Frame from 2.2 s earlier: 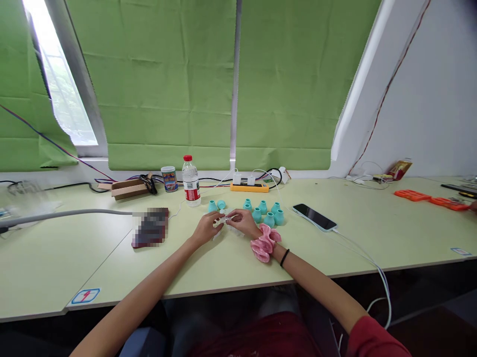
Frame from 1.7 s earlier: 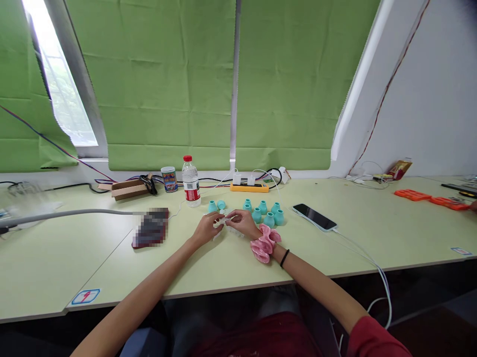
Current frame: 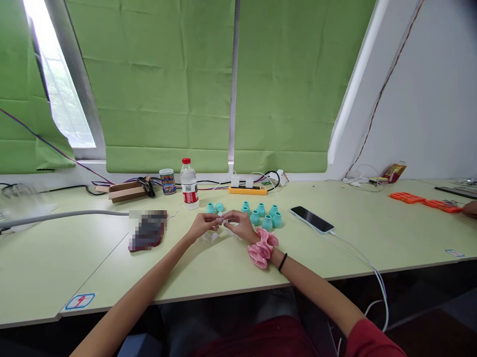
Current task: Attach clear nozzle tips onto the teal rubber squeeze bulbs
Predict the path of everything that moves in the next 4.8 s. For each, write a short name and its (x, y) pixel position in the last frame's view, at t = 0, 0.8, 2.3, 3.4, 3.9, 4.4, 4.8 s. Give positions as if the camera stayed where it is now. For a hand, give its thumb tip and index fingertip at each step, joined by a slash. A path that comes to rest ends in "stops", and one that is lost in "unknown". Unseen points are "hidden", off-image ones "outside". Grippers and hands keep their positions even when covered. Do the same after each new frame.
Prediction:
teal rubber squeeze bulb: (268, 224) (268, 224) (267, 220) (242, 228) (244, 234) (242, 235) (241, 232)
clear nozzle base: (222, 221) (221, 221) (221, 220) (227, 228) (235, 232) stops
left hand: (222, 219)/(222, 218) (222, 225)/(223, 220) (222, 221)/(224, 220) (227, 228)/(229, 224) (231, 235)/(235, 230) stops
right hand: (224, 224)/(223, 220) (223, 225)/(223, 221) (260, 219)/(262, 217) (243, 236)/(237, 221) (241, 235)/(240, 234) (240, 235)/(239, 238) (232, 236)/(237, 239)

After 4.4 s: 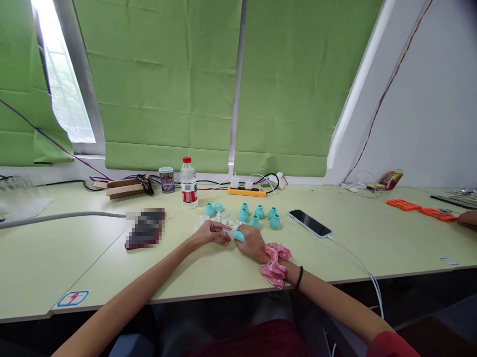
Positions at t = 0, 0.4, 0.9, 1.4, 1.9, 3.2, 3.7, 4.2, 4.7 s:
teal rubber squeeze bulb: (240, 236) (239, 234) (241, 229) (245, 227) (241, 233) (241, 237) (241, 238) (240, 232) (191, 204)
clear nozzle base: (231, 234) (230, 232) (233, 229) (237, 226) (233, 232) (233, 235) (233, 236) (232, 229) hidden
clear nozzle tip: hidden hidden hidden (215, 232) (226, 230) (226, 234) (227, 236) (226, 224) (196, 191)
left hand: (228, 235)/(233, 231) (230, 236)/(233, 230) (228, 226)/(231, 216) (217, 236)/(213, 233) (223, 234)/(223, 228) (225, 240)/(225, 240) (226, 241)/(228, 238) (228, 230)/(229, 222) (200, 194)/(198, 188)
right hand: (238, 237)/(237, 239) (230, 238)/(234, 240) (240, 240)/(246, 243) (238, 227)/(242, 232) (238, 235)/(238, 237) (239, 239)/(239, 241) (238, 241)/(238, 245) (230, 237)/(234, 239) (232, 228)/(233, 222)

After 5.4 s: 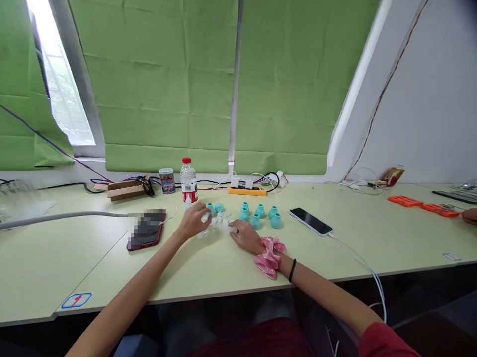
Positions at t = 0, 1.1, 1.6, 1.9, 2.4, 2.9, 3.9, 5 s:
left hand: (209, 217)/(211, 213) (223, 233)/(225, 232) (224, 232)/(225, 233) (225, 231)/(226, 234) (221, 233)/(227, 233) (225, 233)/(227, 234) (225, 238)/(226, 234) (224, 233)/(227, 225)
right hand: (232, 233)/(228, 227) (231, 238)/(228, 232) (230, 239)/(228, 234) (230, 240)/(228, 235) (229, 238)/(225, 229) (229, 238)/(225, 230) (228, 237)/(227, 230) (250, 214)/(252, 207)

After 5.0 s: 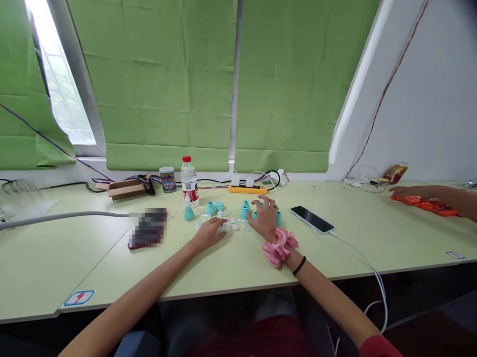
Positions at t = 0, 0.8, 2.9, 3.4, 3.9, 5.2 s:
teal rubber squeeze bulb: (255, 216) (250, 213) (242, 233) (247, 237) (248, 237) (246, 228)
clear nozzle base: (222, 228) (223, 225) (232, 232) (235, 234) (236, 233) (238, 221)
left hand: (225, 232)/(227, 223) (223, 226)/(227, 221) (234, 235)/(235, 233) (237, 238)/(238, 234) (238, 237)/(239, 231) (211, 226)/(217, 218)
right hand: (251, 213)/(252, 205) (247, 215)/(250, 210) (235, 242)/(239, 241) (238, 242)/(242, 241) (234, 234)/(239, 234) (236, 220)/(234, 228)

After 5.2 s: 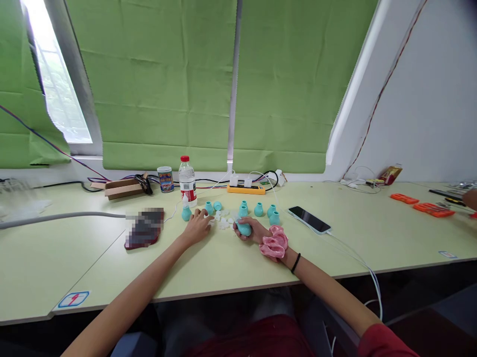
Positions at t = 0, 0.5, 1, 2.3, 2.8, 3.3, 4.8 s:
clear nozzle base: (236, 221) (236, 223) (235, 222) (235, 223) (235, 223) (235, 223) (228, 227)
clear nozzle tip: hidden hidden hidden hidden hidden (213, 222) (222, 226)
left hand: (209, 226)/(216, 218) (210, 222)/(215, 216) (218, 228)/(223, 224) (210, 220)/(214, 210) (209, 225)/(216, 214) (210, 226)/(216, 219) (220, 228)/(225, 224)
right hand: (235, 220)/(232, 228) (237, 222)/(237, 230) (236, 222)/(236, 229) (236, 222)/(238, 232) (237, 220)/(237, 230) (236, 222)/(235, 229) (231, 232)/(229, 225)

